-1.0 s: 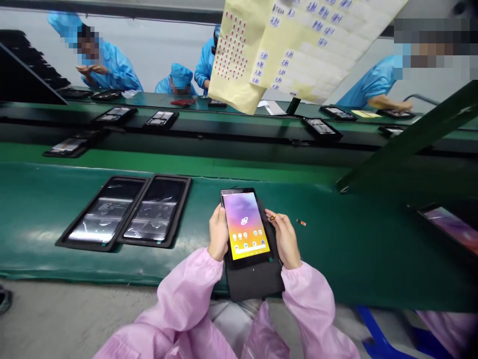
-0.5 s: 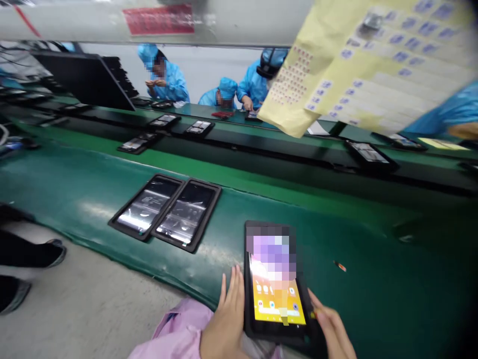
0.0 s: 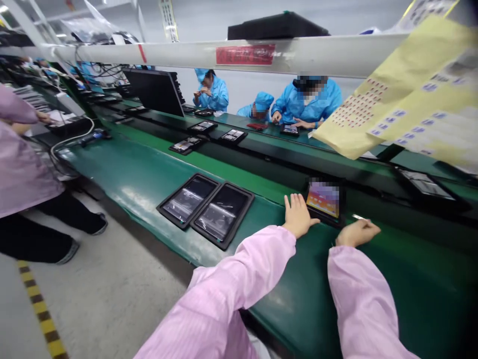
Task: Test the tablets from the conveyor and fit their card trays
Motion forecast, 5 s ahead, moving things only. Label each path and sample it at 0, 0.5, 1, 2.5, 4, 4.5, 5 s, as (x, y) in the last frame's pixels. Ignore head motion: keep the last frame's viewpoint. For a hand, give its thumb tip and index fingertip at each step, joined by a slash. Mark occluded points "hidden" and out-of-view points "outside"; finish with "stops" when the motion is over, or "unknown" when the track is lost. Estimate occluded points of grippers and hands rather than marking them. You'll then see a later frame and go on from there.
black tablet with colourful screen: (323, 199) outside stops
black tablet with colourful screen: (223, 213) (225, 213) (243, 226) (300, 264) (302, 267) stops
tablet with exposed internals: (187, 145) (187, 145) (187, 145) (187, 145) hidden hidden (151, 159)
small orange test card: (307, 298) (279, 262) (259, 236) (323, 263) hidden (333, 261) (332, 260)
black foam tray: (323, 203) outside stops
black foam tray: (223, 216) (225, 216) (243, 229) (298, 267) (298, 276) stops
left hand: (320, 217)/(301, 195) (210, 217)/(198, 208) (232, 233)/(216, 223) (283, 253)/(280, 234) unknown
right hand: (359, 213)/(361, 211) (276, 211)/(273, 215) (263, 234)/(259, 237) (329, 261)/(327, 257) (367, 279)/(364, 285) (339, 258)/(336, 263) (338, 256)/(336, 261)

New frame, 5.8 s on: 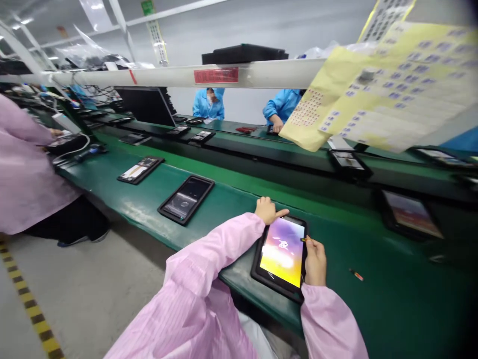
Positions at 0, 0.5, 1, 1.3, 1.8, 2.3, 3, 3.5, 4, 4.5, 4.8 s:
black tablet with colourful screen: (283, 250) (296, 253) (296, 258) (295, 259) (294, 257) (286, 245) (286, 248) (286, 248) (286, 249) (288, 248) (287, 244)
small orange test card: (303, 239) (333, 229) (299, 242) (297, 241) (295, 240) (289, 204) (289, 204) (289, 204) (289, 204) (292, 210) (292, 208)
left hand: (291, 209)/(275, 212) (316, 226)/(311, 228) (292, 226)/(295, 232) (292, 229)/(294, 234) (294, 224)/(295, 230) (271, 201)/(290, 215) (270, 209)/(293, 221) (269, 209)/(293, 221) (270, 208)/(295, 222) (271, 210)/(287, 224) (269, 210)/(273, 233)
right hand: (309, 241)/(307, 242) (348, 233)/(344, 230) (315, 241)/(306, 240) (309, 244)/(304, 251) (305, 238)/(301, 242) (336, 248)/(334, 232) (294, 251)/(298, 233) (283, 239)/(291, 221) (297, 236)/(299, 219) (293, 204)/(294, 206) (293, 204)/(294, 208)

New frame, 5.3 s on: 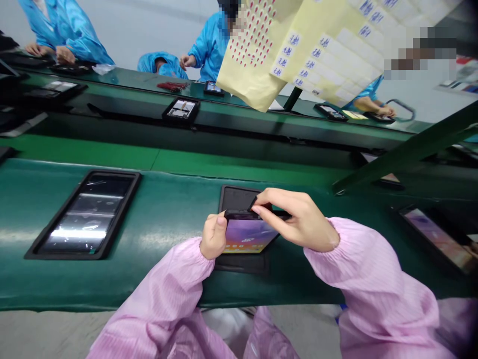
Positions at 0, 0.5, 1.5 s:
black tablet with colourful screen: (248, 232) (248, 234) (239, 214)
left hand: (222, 218)/(232, 232) (222, 216)/(234, 232) (231, 179)/(242, 178)
right hand: (257, 209)/(254, 213) (256, 207)/(257, 211) (234, 210)/(247, 189)

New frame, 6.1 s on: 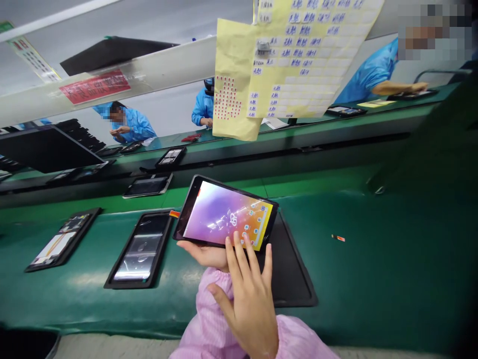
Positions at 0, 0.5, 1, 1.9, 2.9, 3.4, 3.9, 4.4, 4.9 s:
black tablet with colourful screen: (226, 216) (262, 248) (268, 277) (258, 265) (273, 252) (260, 215) (232, 170) stops
black tablet with white tape tabs: (148, 185) (148, 185) (148, 185) (148, 185) (148, 185) (148, 185) (179, 176) (130, 184) (77, 256)
small orange test card: (174, 213) (174, 213) (264, 207) (261, 209) (337, 248) stops
black foam tray: (288, 264) (288, 264) (288, 264) (288, 264) (288, 264) (267, 219) (257, 174) stops
left hand: (178, 242)/(182, 213) (225, 204)/(244, 203) (241, 215)/(257, 223) (239, 217)/(254, 231) (254, 215)/(250, 211) (272, 256)/(255, 219) (174, 180)/(164, 179) (143, 188)/(143, 190) (77, 271)/(77, 274)
right hand: (210, 281)/(226, 240) (287, 194)/(278, 181) (271, 209)/(268, 207) (264, 210)/(266, 211) (339, 250)/(359, 236) (286, 243)/(300, 213) (233, 185)/(237, 179) (186, 169)/(186, 178) (168, 230)/(172, 227)

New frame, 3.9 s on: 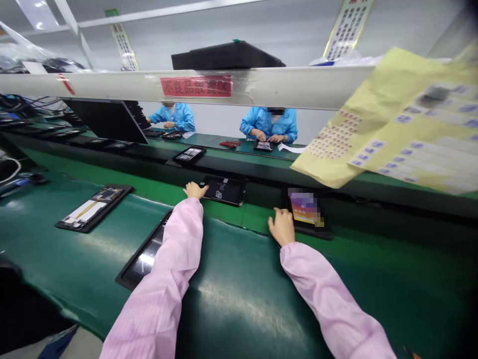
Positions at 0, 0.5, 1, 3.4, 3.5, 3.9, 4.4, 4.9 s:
black tablet with dark screen: (146, 256) (146, 256) (146, 256) (146, 256) (146, 256) (158, 249) (192, 290) outside
tablet with exposed internals: (95, 207) (95, 207) (95, 207) (53, 208) (51, 206) (51, 212) stops
black tablet with white tape tabs: (223, 189) (182, 189) (103, 236) (126, 236) stops
black foam tray: (143, 259) (143, 259) (143, 259) (143, 259) (143, 259) (163, 253) (196, 285) outside
left hand: (210, 186)/(200, 181) (182, 187)/(180, 187) (96, 249)/(95, 252) (66, 214)/(12, 228) (63, 209)/(20, 215) (153, 235)/(151, 240) (182, 264)/(177, 268) (293, 326)/(269, 292)
right hand: (272, 214)/(277, 209) (231, 182)/(224, 188) (191, 239)/(195, 237) (194, 246)/(198, 240) (193, 245)/(197, 239) (191, 245)/(200, 237) (216, 272)/(223, 264) outside/(330, 345)

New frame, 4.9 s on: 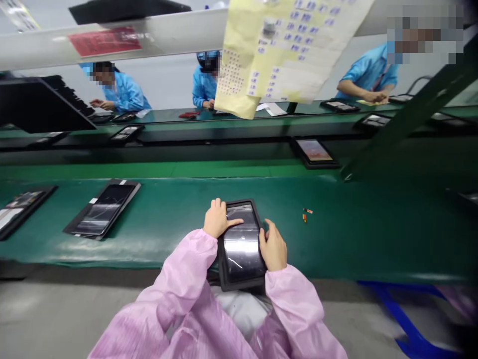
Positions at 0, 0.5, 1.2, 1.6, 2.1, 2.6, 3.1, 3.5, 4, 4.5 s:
black tablet with dark screen: (242, 241) (241, 213) (242, 191) (238, 189) (231, 197) (225, 196) (221, 191) (221, 188) (226, 186) (234, 188)
small orange test card: (305, 216) (305, 216) (309, 214) (304, 216) (273, 199) (220, 169) (214, 167) (213, 165) (215, 153) (215, 153)
black foam tray: (242, 249) (240, 227) stops
left hand: (242, 218)/(228, 208) (245, 198)/(226, 183) (241, 188)/(230, 174) (238, 180)/(230, 173) (229, 164)/(231, 168) (220, 170)/(221, 173) (218, 166)/(219, 170) (219, 168)/(220, 170) (217, 161)/(220, 164) (216, 156)/(227, 160)
right hand: (263, 230)/(264, 221) (266, 209)/(266, 199) (305, 210)/(308, 211) (299, 211)/(302, 217) unknown

